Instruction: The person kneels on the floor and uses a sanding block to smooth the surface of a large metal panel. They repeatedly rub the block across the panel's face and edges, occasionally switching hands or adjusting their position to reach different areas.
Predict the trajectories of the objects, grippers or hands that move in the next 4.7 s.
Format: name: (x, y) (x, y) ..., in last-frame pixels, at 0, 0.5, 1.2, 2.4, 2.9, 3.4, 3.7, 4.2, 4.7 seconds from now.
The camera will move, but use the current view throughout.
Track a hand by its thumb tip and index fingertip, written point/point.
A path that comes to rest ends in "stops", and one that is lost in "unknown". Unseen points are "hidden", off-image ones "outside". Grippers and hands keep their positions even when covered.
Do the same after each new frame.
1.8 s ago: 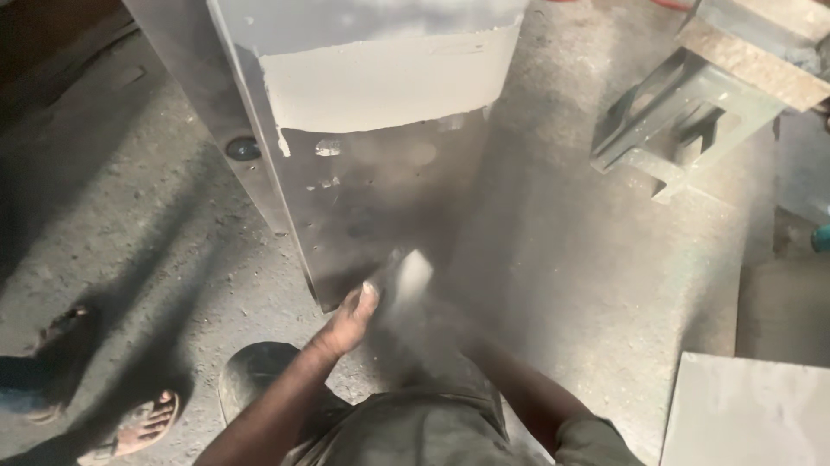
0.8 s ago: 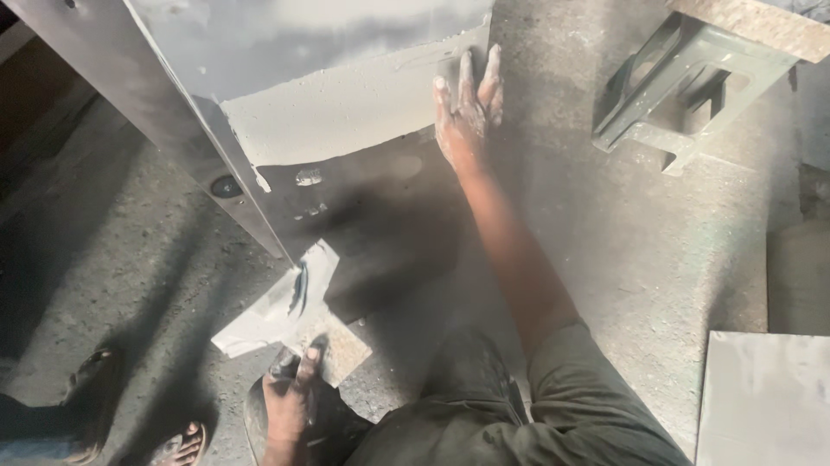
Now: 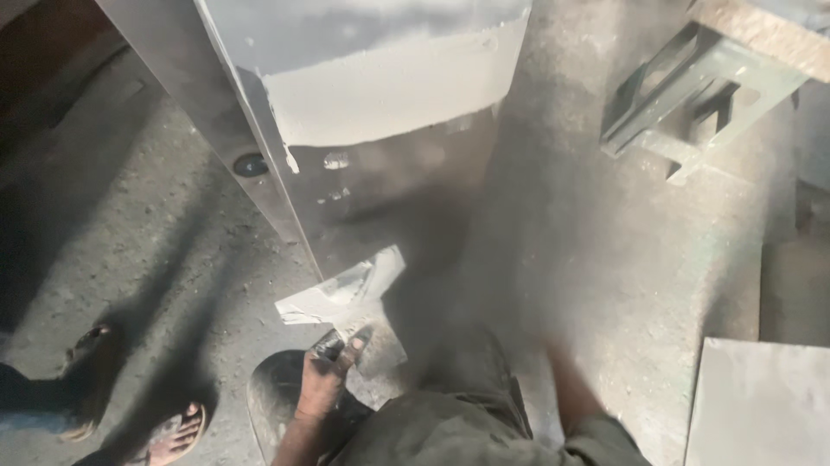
wide flat putty scraper: (353, 303) (404, 260) (385, 271) (501, 69) (498, 216) (359, 337) (316, 291) (384, 18) outside
left hand: (359, 345)/(361, 341) (404, 305)/(407, 296) (247, 320)/(305, 271) (338, 317)/(386, 300) (375, 284)/(387, 287) (242, 270)/(312, 234) (252, 295)/(308, 249) (114, 334)/(176, 261) (230, 363)/(284, 317)
right hand: (523, 320)/(528, 319) (442, 262)/(442, 250) (416, 295)/(399, 254) (516, 115)/(494, 96) (509, 245)/(508, 221) (392, 343)/(350, 315) (356, 289)/(313, 268) (381, 99)/(374, 56) (293, 22)/outside

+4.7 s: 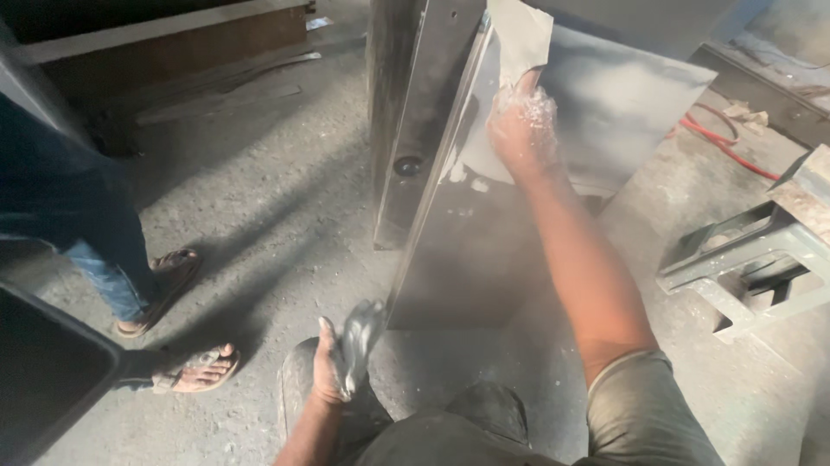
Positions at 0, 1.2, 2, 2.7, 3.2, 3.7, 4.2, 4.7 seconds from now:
wide flat putty scraper: (520, 41) (524, 311) (618, 222) (466, 364) (427, 343) (460, 194) (632, 221) (510, 340)
left hand: (319, 318)/(368, 303) (409, 295)/(427, 299) (422, 347)/(439, 351) (439, 287)/(458, 282) (394, 277)/(443, 268) (373, 289)/(422, 287) (413, 315)/(442, 319) (477, 318)/(472, 338)
right hand: (501, 93)/(522, 66) (517, 341)/(506, 316) (623, 247)/(614, 236) (499, 356)/(482, 324) (454, 353)/(435, 332) (476, 230)/(459, 210) (638, 248)/(639, 231) (519, 373)/(516, 350)

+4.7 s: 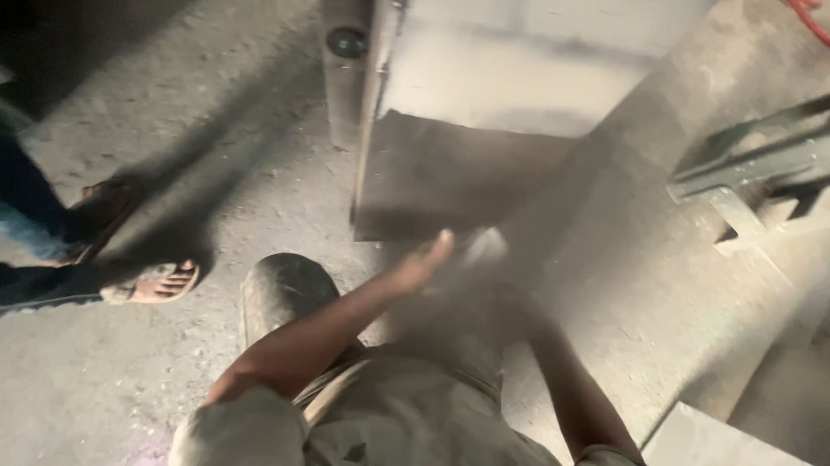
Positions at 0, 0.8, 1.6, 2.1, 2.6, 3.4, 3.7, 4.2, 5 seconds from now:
wide flat putty scraper: (480, 254) (367, 296) (465, 234) (415, 146) (308, 186) (398, 144) (410, 140) (631, 151) (430, 237)
left hand: (444, 231)/(442, 249) (297, 186)/(370, 179) (340, 203)/(366, 216) (332, 239)/(373, 254) (170, 242)/(242, 198) (232, 227)/(304, 203) (315, 241)/(363, 238) (333, 248)/(375, 241) (330, 180)/(401, 171)
right hand: (484, 288)/(486, 264) (397, 304)/(374, 295) (487, 226)/(466, 229) (382, 125)/(444, 127) (296, 218)/(300, 163) (423, 184)/(398, 168) (437, 184)/(415, 161) (623, 183)/(613, 165) (457, 264)/(452, 217)

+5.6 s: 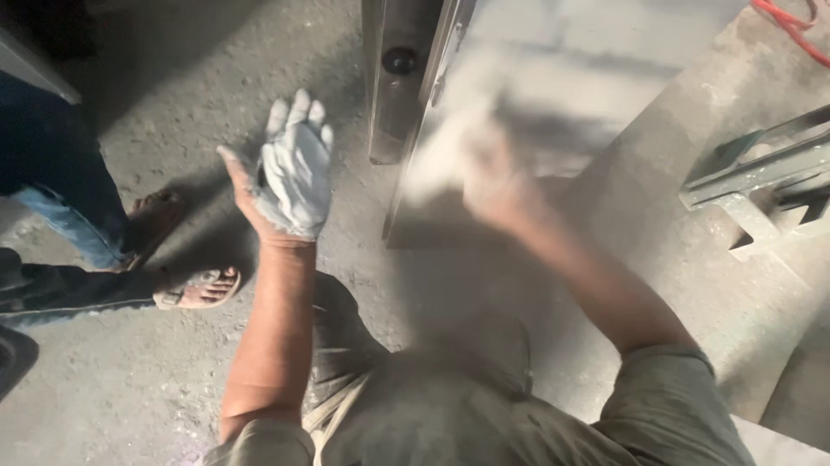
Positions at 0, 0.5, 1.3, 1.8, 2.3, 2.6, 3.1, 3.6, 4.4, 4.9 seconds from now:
wide flat putty scraper: (456, 145) (452, 205) (526, 237) (425, 191) (361, 237) (424, 279) (445, 297) (449, 203) (578, 173) (551, 237)
left hand: (224, 154)/(287, 111) (305, 231)/(354, 208) (357, 250)/(366, 247) (316, 246)/(333, 249) (283, 243)/(339, 220) (394, 223)/(451, 227) (438, 227)/(464, 240) (362, 249)/(398, 248) (403, 266)/(421, 269) (463, 240)/(481, 227)
right hand: (471, 190)/(464, 147) (446, 239)/(446, 212) (528, 230)/(532, 225) (393, 174)/(452, 169) (385, 260)/(373, 227) (443, 304)/(433, 267) (474, 296)/(461, 273) (465, 224)/(453, 208) (583, 191)/(579, 176) (552, 273)/(553, 253)

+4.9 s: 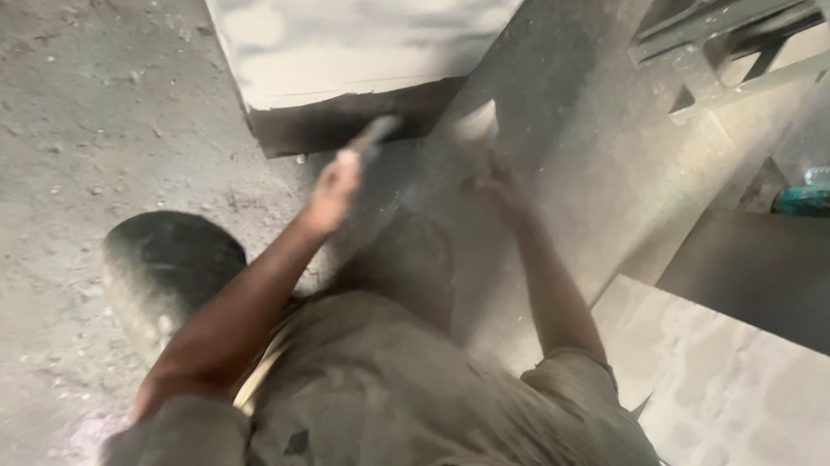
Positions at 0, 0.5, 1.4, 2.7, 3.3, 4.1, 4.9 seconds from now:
wide flat putty scraper: (477, 132) (345, 177) (370, 199) (530, 35) (244, 32) (549, 8) (304, 174)
left hand: (348, 164)/(376, 135) (186, 86)/(276, 66) (309, 198)/(337, 192) (340, 180)/(330, 143) (253, 178)/(262, 165) (315, 196)/(315, 200) (219, 152)/(314, 130)
right hand: (477, 182)/(481, 152) (387, 179)/(384, 122) (385, 202)/(366, 182) (523, 62)/(522, 48) (296, 77)/(255, 38) (553, 46)/(551, 13) (337, 214)/(324, 171)

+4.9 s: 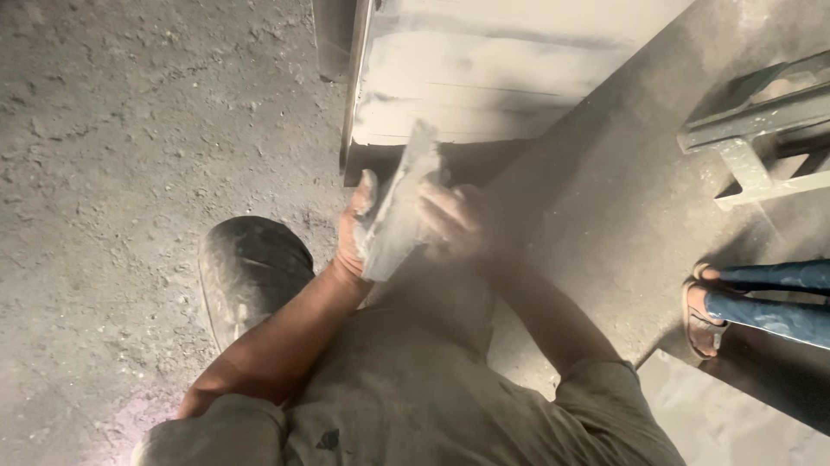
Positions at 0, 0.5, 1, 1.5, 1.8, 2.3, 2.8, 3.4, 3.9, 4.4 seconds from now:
wide flat putty scraper: (407, 202) (431, 217) (433, 161) (556, 89) (630, 105) (391, 231) (386, 83) (614, 100) (440, 196) (372, 205)
left hand: (359, 174)/(431, 168) (367, 216)/(393, 204) (355, 200)/(359, 203) (392, 246)/(384, 249) (390, 240)/(377, 225) (360, 119)/(337, 86) (351, 217)/(343, 209) (380, 233)/(366, 224) (363, 177)/(429, 180) (208, 131)/(275, 117)
right hand: (426, 239)/(425, 202) (437, 230)/(429, 207) (446, 194)/(434, 168) (559, 116)/(547, 100) (623, 131)/(620, 118) (403, 254)/(386, 239) (412, 113)/(390, 82) (608, 129)/(609, 113) (450, 214)/(449, 188) (394, 230)/(379, 216)

